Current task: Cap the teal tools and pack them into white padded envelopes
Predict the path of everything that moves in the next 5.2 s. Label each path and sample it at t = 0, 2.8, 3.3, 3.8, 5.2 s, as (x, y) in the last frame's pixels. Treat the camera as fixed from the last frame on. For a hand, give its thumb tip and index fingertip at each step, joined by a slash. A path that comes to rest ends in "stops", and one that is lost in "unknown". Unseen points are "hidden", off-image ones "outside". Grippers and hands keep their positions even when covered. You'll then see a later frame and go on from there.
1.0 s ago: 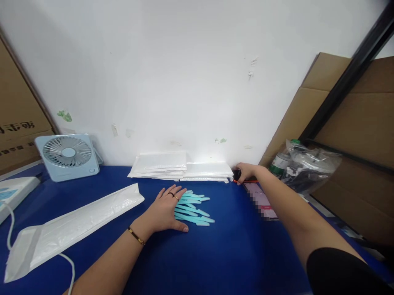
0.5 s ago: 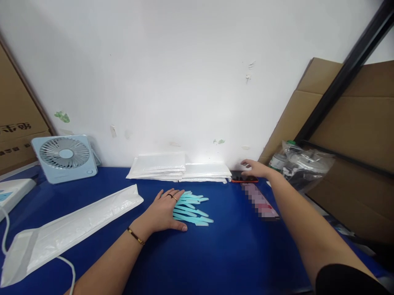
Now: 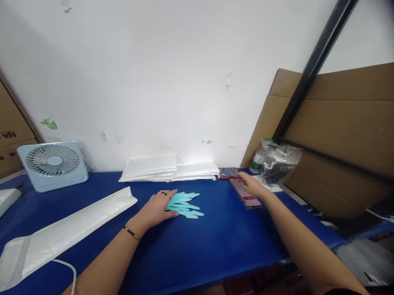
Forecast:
bunch of teal tools: (183, 205) (183, 215) (210, 227) (213, 219) (250, 205)
white padded envelope: (69, 231) (69, 231) (69, 231) (76, 227) (186, 227)
left hand: (178, 213)/(178, 190) (193, 216)/(189, 219) (203, 271)/(199, 255) (127, 210)/(119, 184) (186, 231)/(193, 201)
right hand: (245, 185)/(235, 176) (172, 200)/(167, 193) (196, 244)/(199, 239) (199, 217)/(201, 214) (252, 188)/(246, 196)

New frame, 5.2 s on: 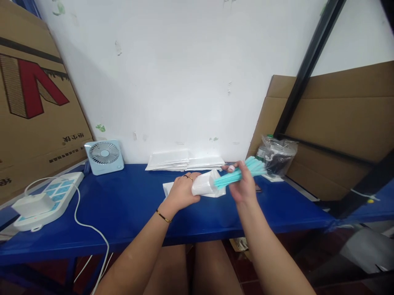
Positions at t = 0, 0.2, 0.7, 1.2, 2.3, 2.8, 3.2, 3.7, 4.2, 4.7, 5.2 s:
bunch of teal tools: (240, 173) (223, 163) hidden hidden hidden hidden hidden hidden hidden hidden hidden
white padded envelope: (198, 186) (194, 179) (179, 184) (187, 170) (192, 196) (205, 167) (208, 159) stops
white padded envelope: (169, 157) (169, 157) (169, 157) (169, 157) (169, 157) (169, 157) (169, 157) (169, 157) (165, 177) (172, 179) (183, 168)
left hand: (198, 195)/(203, 176) (203, 188)/(201, 170) (188, 180)/(190, 168) (189, 164)/(190, 162) (195, 215)/(194, 214) (186, 178)/(187, 178) (180, 174)/(181, 173) (178, 174)/(178, 173) (152, 166)/(159, 169) (159, 166)/(166, 167) (171, 155)/(173, 153)
right hand: (241, 161)/(237, 168) (213, 158)/(211, 158) (196, 170)/(188, 156) (206, 163)/(202, 159) (200, 215)/(199, 219) (222, 150)/(222, 153) (221, 152)/(219, 154) (194, 153)/(197, 154) (187, 180)/(181, 177) (186, 187)/(187, 175) (204, 170)/(200, 171)

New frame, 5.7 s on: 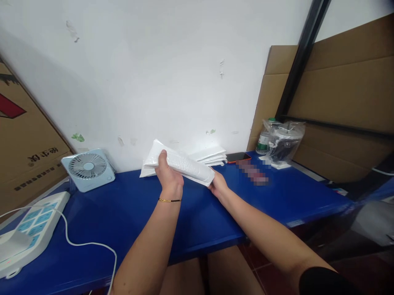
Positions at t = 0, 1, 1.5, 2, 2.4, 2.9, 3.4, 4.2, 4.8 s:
white padded envelope: (180, 164) (160, 154) (143, 182) (131, 202) stops
bunch of teal tools: hidden (200, 183) (200, 183) (210, 183) (217, 201) (208, 203) stops
teal tool: hidden hidden hidden (210, 162) (201, 173) (198, 180) (195, 182) (195, 182) (188, 183)
left hand: (165, 151)/(162, 147) (160, 152)/(144, 135) unknown
right hand: (207, 168)/(206, 170) (211, 169)/(212, 175) (205, 175)/(208, 177) (220, 166)/(220, 166) (213, 170)/(212, 171) (209, 174)/(207, 175) (209, 177)/(209, 176) (209, 177)/(211, 179) (213, 171)/(213, 173)

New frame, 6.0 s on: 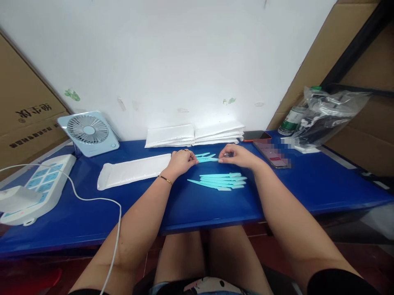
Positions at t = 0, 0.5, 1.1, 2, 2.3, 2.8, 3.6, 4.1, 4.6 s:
left hand: (198, 162)/(195, 163) (200, 159)/(197, 159) (212, 171)/(209, 171) (208, 167)/(206, 163) (208, 164)/(207, 167) (197, 157)/(197, 156) (199, 161)/(197, 162) (214, 177)/(210, 177) (199, 160)/(195, 157)
right hand: (219, 161)/(219, 159) (231, 170)/(231, 165) (225, 171)/(222, 166) (229, 174)/(230, 170) (220, 167)/(220, 165) (224, 156)/(225, 154) (227, 157)/(226, 158) (228, 157)/(226, 156) (226, 155)/(226, 152)

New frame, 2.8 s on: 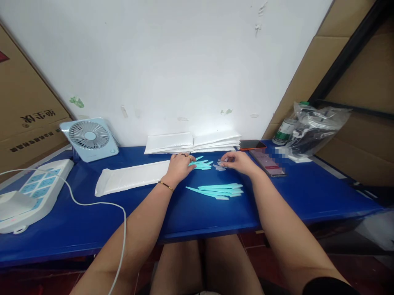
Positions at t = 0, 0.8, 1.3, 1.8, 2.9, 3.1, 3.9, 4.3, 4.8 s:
teal tool: hidden hidden hidden hidden hidden hidden (219, 191) (217, 182) (209, 170)
left hand: (196, 165)/(196, 163) (198, 169)/(196, 170) (213, 184)/(208, 184) (198, 167)/(194, 164) (213, 186)/(211, 181) (213, 185)/(210, 187) (198, 169)/(198, 166) (209, 181)/(206, 182) (200, 167)/(198, 170)

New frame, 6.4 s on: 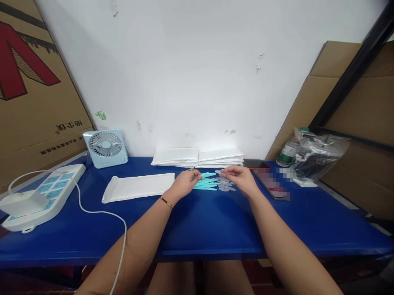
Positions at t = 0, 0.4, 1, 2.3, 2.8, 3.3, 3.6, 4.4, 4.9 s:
teal tool: (207, 175) (209, 180) (204, 200) stops
teal tool: hidden hidden hidden hidden (207, 180) (208, 196) stops
left hand: (201, 176)/(201, 181) (206, 181)/(204, 186) (201, 187)/(198, 182) (194, 177)/(194, 179) (197, 180)/(196, 182) (195, 189)/(195, 189) (195, 190)/(194, 190) (200, 193)/(199, 194) (200, 187)/(201, 184)
right hand: (223, 175)/(223, 172) (216, 183)/(216, 180) (225, 191)/(225, 189) (229, 179)/(231, 177) (223, 186)/(223, 183) (232, 191)/(231, 189) (230, 194)/(228, 193) (221, 192)/(219, 194) (226, 188)/(225, 188)

